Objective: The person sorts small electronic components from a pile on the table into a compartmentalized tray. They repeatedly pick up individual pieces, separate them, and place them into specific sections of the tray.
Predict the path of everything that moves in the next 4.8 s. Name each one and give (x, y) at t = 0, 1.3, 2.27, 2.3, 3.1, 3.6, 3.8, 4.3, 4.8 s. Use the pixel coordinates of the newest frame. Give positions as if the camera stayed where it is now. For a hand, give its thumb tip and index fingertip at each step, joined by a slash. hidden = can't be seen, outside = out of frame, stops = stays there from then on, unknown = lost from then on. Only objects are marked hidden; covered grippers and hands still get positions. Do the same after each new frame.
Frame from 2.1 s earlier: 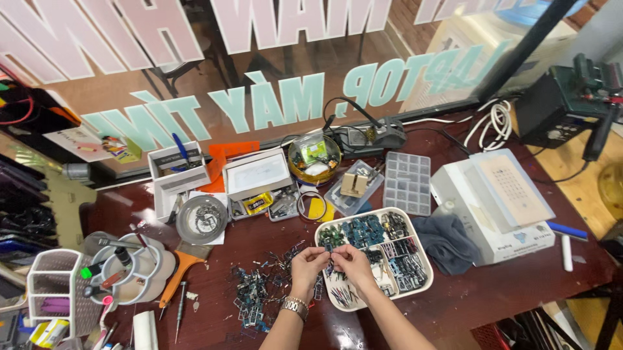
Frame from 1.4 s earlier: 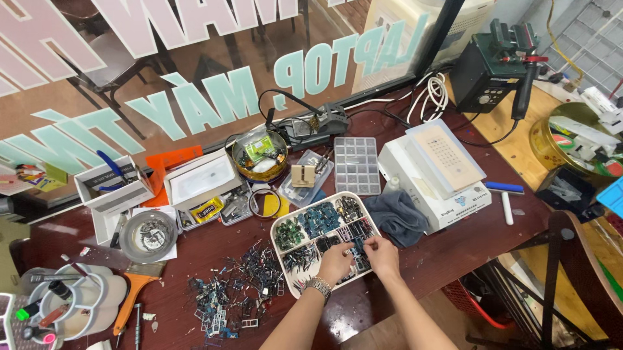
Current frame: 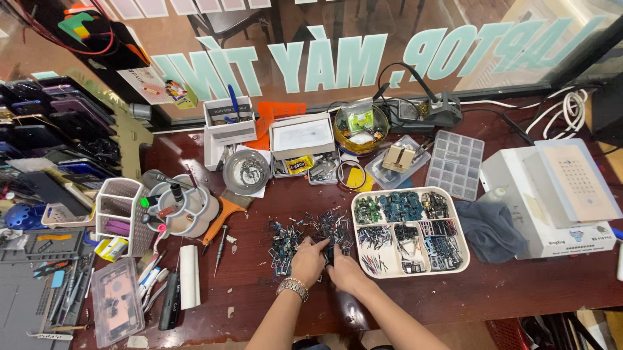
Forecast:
thin black antenna cable: hidden hidden (336, 237) (339, 236) (366, 237) hidden hidden hidden hidden
left hand: (320, 252)/(328, 241) (302, 255)/(297, 247) (334, 240)/(337, 236) (337, 240)/(339, 236) (359, 244)/(361, 235) (320, 238)/(318, 234) (301, 248)/(296, 244) (302, 244)/(300, 245) (303, 238)/(306, 240)
right hand: (331, 267)/(340, 243) (314, 251)/(311, 242) (338, 238)/(339, 240) (341, 238)/(342, 240) (381, 245)/(371, 235) (357, 230)/(361, 229) (335, 239)/(337, 235) (314, 247)/(315, 244) (313, 234)/(310, 232)

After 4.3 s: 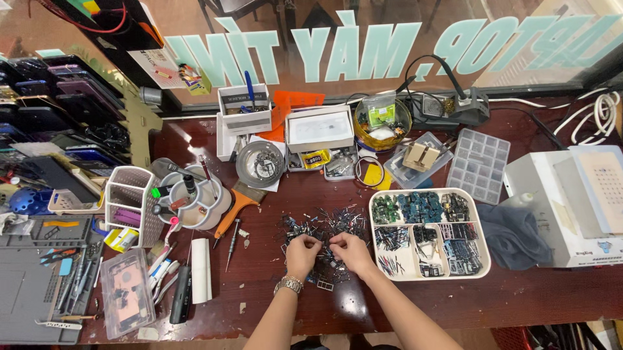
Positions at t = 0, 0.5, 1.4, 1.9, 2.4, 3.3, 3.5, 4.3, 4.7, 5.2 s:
small dark flex piece: (324, 243) (325, 234) (378, 236) (402, 235) (430, 247) hidden hidden hidden hidden hidden
small metal SIM card tray: hidden hidden hidden hidden hidden hidden hidden hidden (299, 254) (287, 251)
left hand: (320, 243)/(317, 243) (321, 237)/(324, 239) (374, 238)/(377, 241) (396, 240)/(396, 239) (423, 249)/(423, 249) (438, 250)/(445, 249) (405, 239)/(409, 238) (301, 256)/(291, 254) (296, 256)/(290, 257) (285, 247)/(286, 249)
right hand: (332, 246)/(332, 243) (332, 233)/(328, 230) (386, 232)/(385, 233) (406, 238)/(413, 224) (436, 248)/(432, 244) (460, 249)/(460, 245) (421, 241)/(420, 236) (329, 243)/(329, 238) (307, 256)/(306, 251) (291, 246)/(290, 248)

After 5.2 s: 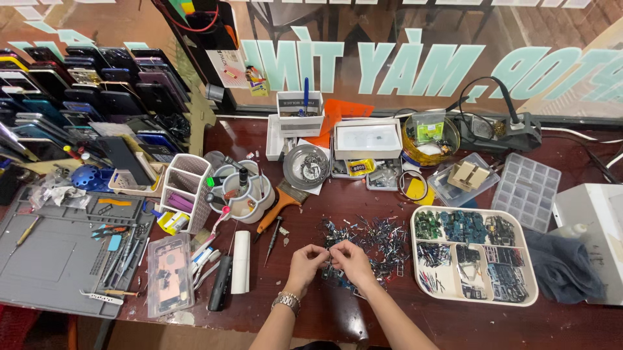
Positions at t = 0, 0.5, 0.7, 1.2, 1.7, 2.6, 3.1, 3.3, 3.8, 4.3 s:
small metal SIM card tray: (329, 256) (336, 248) (338, 246) (359, 244) (403, 246) (480, 256) (532, 273) (540, 277) (542, 282) hidden
left hand: (328, 251)/(328, 254) (328, 247)/(330, 247) (327, 244)/(329, 244) (354, 249)/(356, 243) (398, 249)/(398, 244) (474, 258)/(473, 258) (518, 269)/(514, 265) (527, 273)/(522, 270) (536, 274)/(529, 272) (479, 245)/(475, 247)
right hand: (333, 250)/(331, 252) (344, 244)/(339, 239) (351, 241)/(349, 236) (364, 246)/(365, 239) (407, 245)/(407, 243) (487, 262)/(485, 252) (551, 279)/(549, 270) (562, 288)/(559, 282) (553, 293)/(548, 285) (495, 257)/(492, 251)

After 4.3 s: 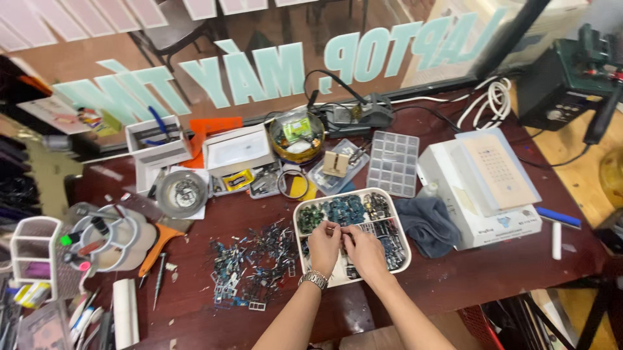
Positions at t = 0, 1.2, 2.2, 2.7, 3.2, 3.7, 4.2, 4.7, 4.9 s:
small black phone part: hidden (249, 245) (265, 243) (291, 243) (350, 237) (375, 238) hidden hidden hidden
left hand: (338, 227)/(338, 229) (245, 254)/(241, 245) (254, 238)/(260, 234) (283, 236)/(285, 233) (345, 233)/(346, 230) (366, 245)/(372, 240) (365, 240)/(369, 237) (275, 243)/(279, 240) (266, 256)/(265, 251)
right hand: (345, 235)/(344, 231) (255, 249)/(258, 243) (271, 245)/(272, 245) (295, 245)/(294, 243) (355, 242)/(356, 240) (379, 242)/(383, 239) (371, 239)/(375, 239) (301, 247)/(300, 242) (290, 270)/(292, 267)

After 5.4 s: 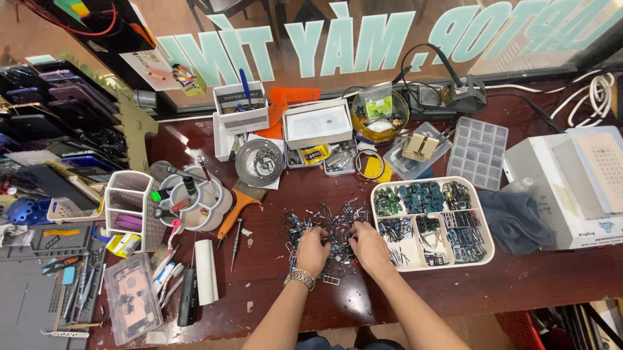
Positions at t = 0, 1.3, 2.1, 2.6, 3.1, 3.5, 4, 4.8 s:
tiny electronic component: hidden hidden hidden hidden (323, 227) (334, 223) (362, 226) (406, 216)
left hand: (328, 245)/(324, 236) (334, 238)/(334, 222) (330, 238)/(331, 231) (314, 227)/(314, 227) (321, 228)/(320, 227) (330, 224)/(332, 222) (359, 229)/(359, 228) (407, 215)/(402, 218)
right hand: (351, 240)/(353, 231) (352, 235)/(354, 225) (342, 243)/(342, 228) (341, 234)/(343, 231) (326, 226)/(325, 224) (340, 222)/(337, 221) (364, 226)/(363, 226) (409, 219)/(403, 215)

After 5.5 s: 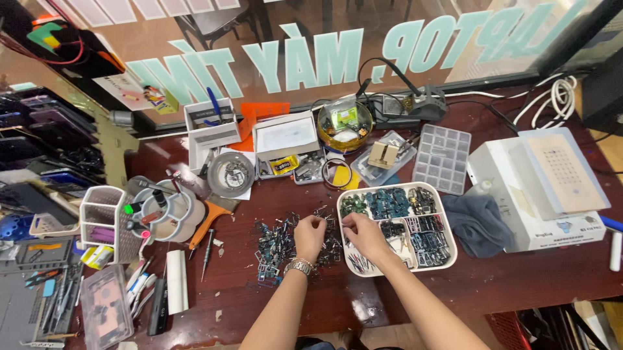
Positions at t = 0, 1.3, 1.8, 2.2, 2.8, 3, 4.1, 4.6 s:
pile of small electronic components: (294, 245) (290, 245) (286, 246) (285, 245) stops
thin coaxial wire: hidden hidden hidden hidden (290, 234) (298, 232) (358, 235) (354, 222)
left hand: (323, 221)/(321, 222) (271, 245)/(269, 234) (261, 239)/(262, 235) (273, 249)/(271, 239) (285, 233)/(291, 232) (291, 230)/(296, 231) (352, 231)/(354, 234) (343, 219)/(342, 221)
right hand: (345, 229)/(345, 222) (285, 248)/(281, 233) (281, 243)/(282, 233) (285, 248)/(284, 241) (291, 238)/(295, 239) (298, 237)/(299, 237) (363, 234)/(363, 235) (366, 224)/(369, 220)

